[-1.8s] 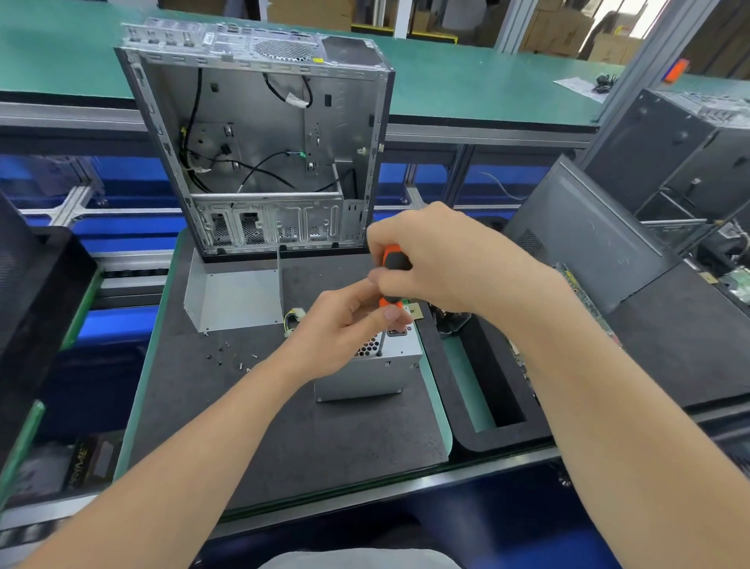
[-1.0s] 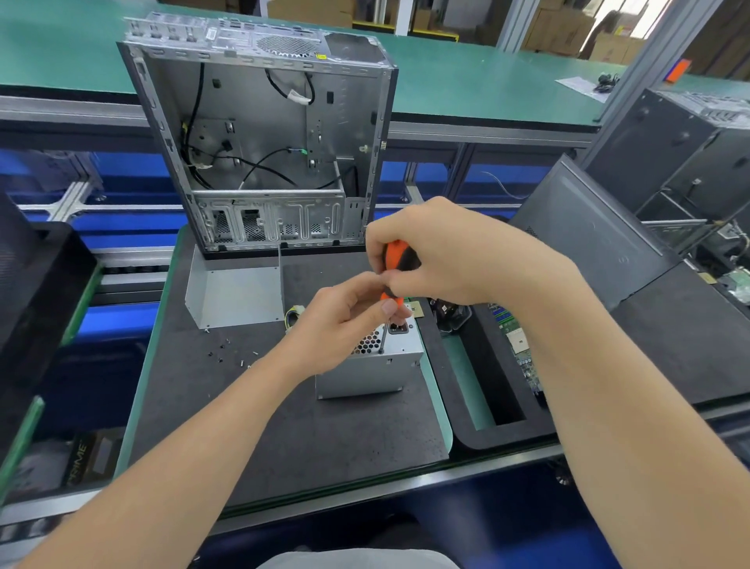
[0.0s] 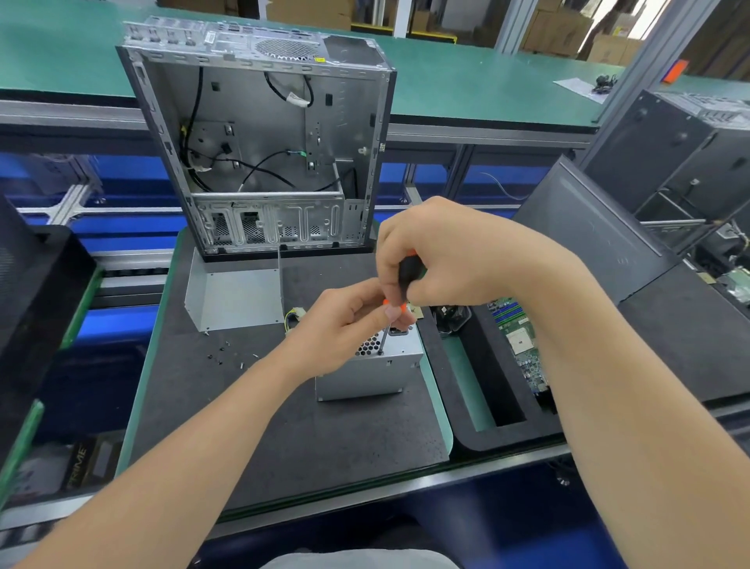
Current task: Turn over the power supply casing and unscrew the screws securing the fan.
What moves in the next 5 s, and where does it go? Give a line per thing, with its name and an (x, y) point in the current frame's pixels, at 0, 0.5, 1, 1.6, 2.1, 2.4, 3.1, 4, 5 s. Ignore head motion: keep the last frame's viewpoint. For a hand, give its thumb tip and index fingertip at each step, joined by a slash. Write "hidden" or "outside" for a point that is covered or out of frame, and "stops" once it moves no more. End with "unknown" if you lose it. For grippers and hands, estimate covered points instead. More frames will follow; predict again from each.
orange and black screwdriver: (403, 289) (393, 279) (393, 278) (395, 281) (389, 279) (390, 278) (405, 278) (403, 286) (395, 287)
left hand: (394, 305)/(403, 307) (393, 299)/(402, 294) (394, 299)/(403, 301) (394, 300)/(406, 300) (391, 304)/(400, 302) (382, 340)/(395, 323) (392, 346)/(382, 347) (380, 359)/(380, 351) (384, 353)/(377, 351)
right hand: (416, 290)/(390, 302) (378, 268)/(383, 267) (360, 252)/(409, 256) (402, 280)/(380, 283) (384, 273)/(377, 270) (388, 274)/(380, 263) (399, 266)/(393, 255) (400, 275)/(396, 264) (375, 265)/(390, 255)

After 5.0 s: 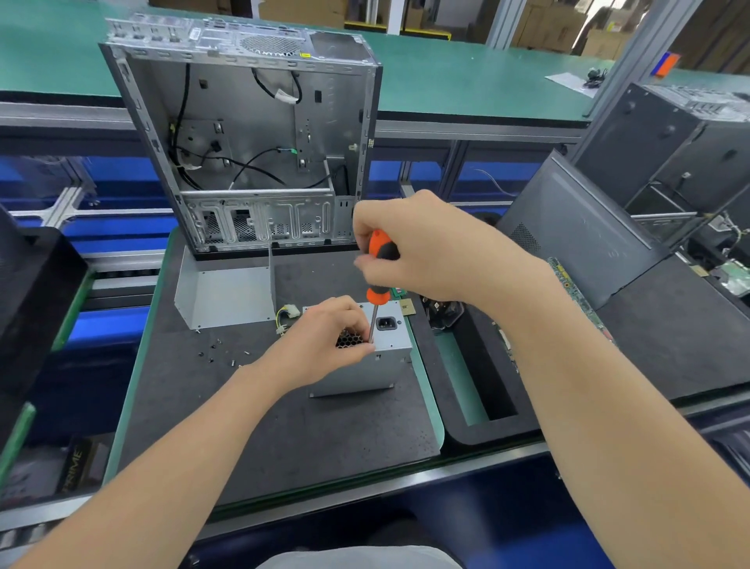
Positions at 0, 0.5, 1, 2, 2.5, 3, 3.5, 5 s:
orange and black screwdriver: (380, 282) (369, 275) (375, 277) (382, 281) (372, 279) (347, 245) (291, 264) (399, 261)
left hand: (373, 349)/(366, 346) (377, 344)/(358, 344) (382, 347)/(361, 341) (369, 349)/(366, 347) (370, 344)/(358, 344) (317, 308)/(312, 306) (235, 364)/(235, 366) (367, 302)/(363, 314)
right hand: (360, 259)/(374, 249) (362, 263)/(355, 240) (343, 244)/(367, 239) (356, 250)/(379, 243) (345, 250)/(365, 232) (343, 222)/(351, 209) (284, 246)/(290, 236) (399, 242)/(404, 231)

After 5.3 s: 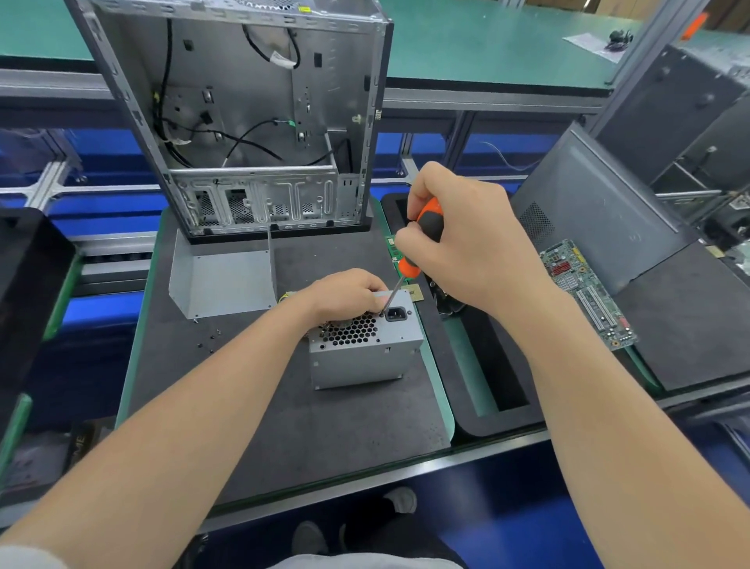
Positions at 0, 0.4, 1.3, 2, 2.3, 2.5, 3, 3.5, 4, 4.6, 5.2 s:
orange and black screwdriver: (415, 253) (408, 251) (400, 244) (414, 253) (406, 245) (411, 246) (405, 243) (401, 243) (397, 246) stops
left hand: (385, 297)/(379, 312) (381, 305)/(392, 306) (392, 316)/(376, 316) stops
right hand: (416, 229)/(420, 217) (404, 225)/(409, 210) (377, 219)/(406, 209) (376, 220)/(423, 208) (389, 222)/(397, 217) (426, 243)/(401, 239) (380, 202)/(429, 201) (368, 209)/(401, 202) (402, 251)/(388, 244) (374, 225)/(392, 224) (362, 207)/(412, 210)

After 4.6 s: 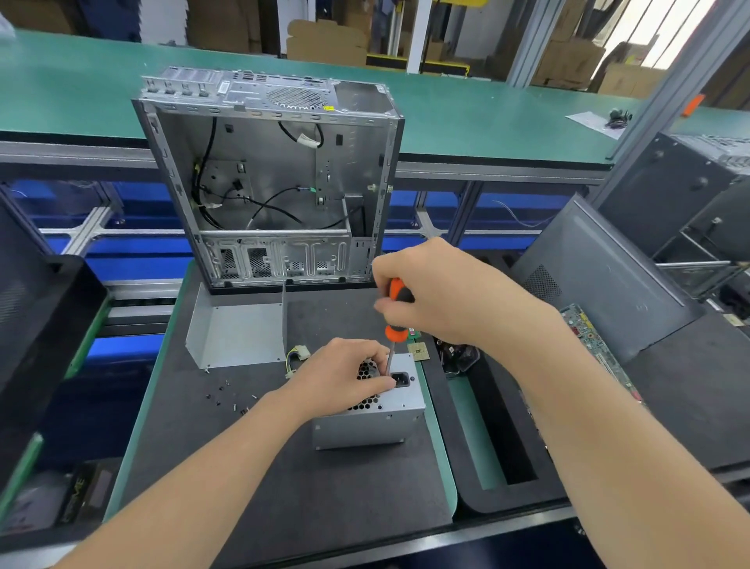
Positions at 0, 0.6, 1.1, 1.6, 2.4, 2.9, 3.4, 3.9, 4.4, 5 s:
orange and black screwdriver: (397, 319) (399, 324) (399, 319) (398, 322) (392, 320) (393, 315) (377, 310) (396, 312) (390, 311) (379, 299)
left hand: (395, 379)/(382, 378) (394, 381)/(379, 378) (394, 379)/(378, 378) (396, 378)/(382, 378) (395, 378)/(381, 379) (397, 378)/(378, 378) (398, 375)/(379, 369) (398, 379)/(378, 381) (402, 374)/(378, 375) (388, 370)/(365, 378)
right hand: (377, 300)/(393, 300) (367, 283)/(413, 287) (375, 305)/(403, 291) (400, 315)/(392, 315) (385, 312)/(384, 309) (364, 281)/(385, 276) (368, 316)/(361, 274) (364, 297)/(384, 271) (385, 305)/(375, 262) (343, 275)/(370, 308)

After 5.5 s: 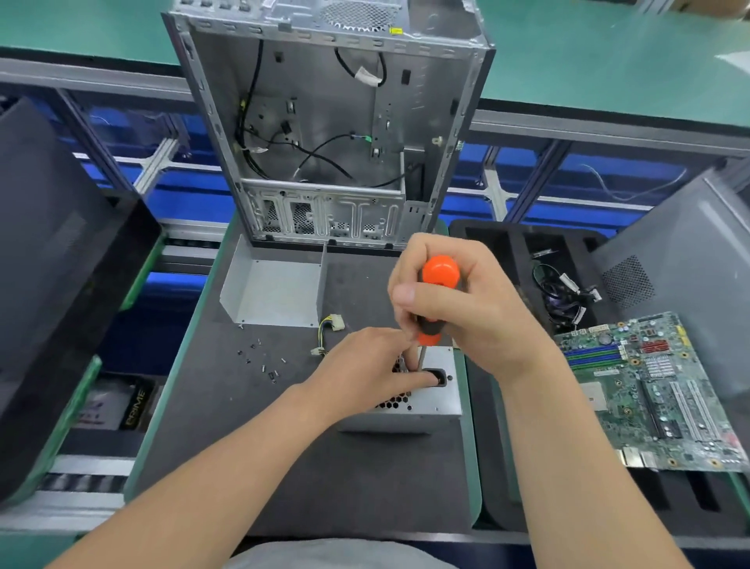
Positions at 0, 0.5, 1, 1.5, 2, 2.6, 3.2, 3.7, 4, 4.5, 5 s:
orange and black screwdriver: (432, 311) (450, 295) (445, 312) (449, 298) (429, 308) (429, 296) (446, 274) (407, 269) (393, 278) (431, 271) (511, 310)
left hand: (439, 375)/(414, 365) (425, 368)/(410, 373) (437, 376)/(424, 355) (434, 376)/(414, 370) (425, 371)/(415, 362) (417, 371)/(421, 374) (407, 340)/(405, 337) (298, 344)/(301, 340) (289, 373)/(291, 363) (314, 320)/(322, 316) (419, 350)/(456, 361)
right hand: (395, 297)/(412, 300) (403, 240)/(429, 307) (397, 298)/(440, 311) (394, 266)/(431, 306) (386, 290)/(412, 287) (410, 299)/(430, 275) (431, 273)/(448, 250) (393, 268)/(412, 250) (380, 277)/(398, 258) (414, 261)/(439, 247) (495, 293)/(521, 279)

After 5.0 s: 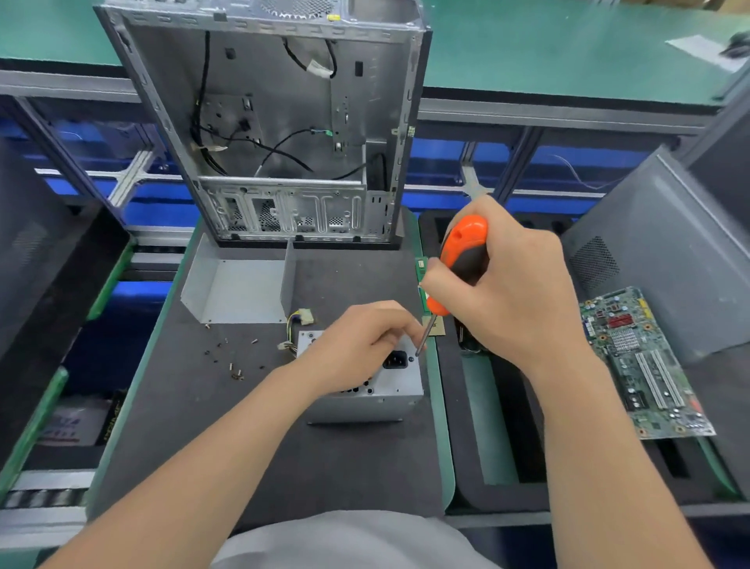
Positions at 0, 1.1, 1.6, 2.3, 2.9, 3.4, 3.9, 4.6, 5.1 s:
orange and black screwdriver: (450, 279) (443, 285) (439, 278) (432, 290) (414, 288) (417, 269) (442, 286) (424, 281) (446, 260)
left hand: (378, 333)/(415, 342) (382, 334)/(409, 350) (420, 358)/(411, 359) (422, 356)/(407, 356) (419, 356)/(409, 362) (409, 352)/(401, 363) (418, 358)/(401, 360) (425, 357)/(410, 354) (410, 360)/(406, 363)
right hand: (432, 263)/(458, 248) (419, 274)/(447, 255) (428, 259)/(430, 237) (377, 267)/(410, 278) (352, 250)/(405, 292) (370, 228)/(393, 278) (394, 284)/(431, 285) (365, 271)/(410, 291) (395, 221)/(422, 263)

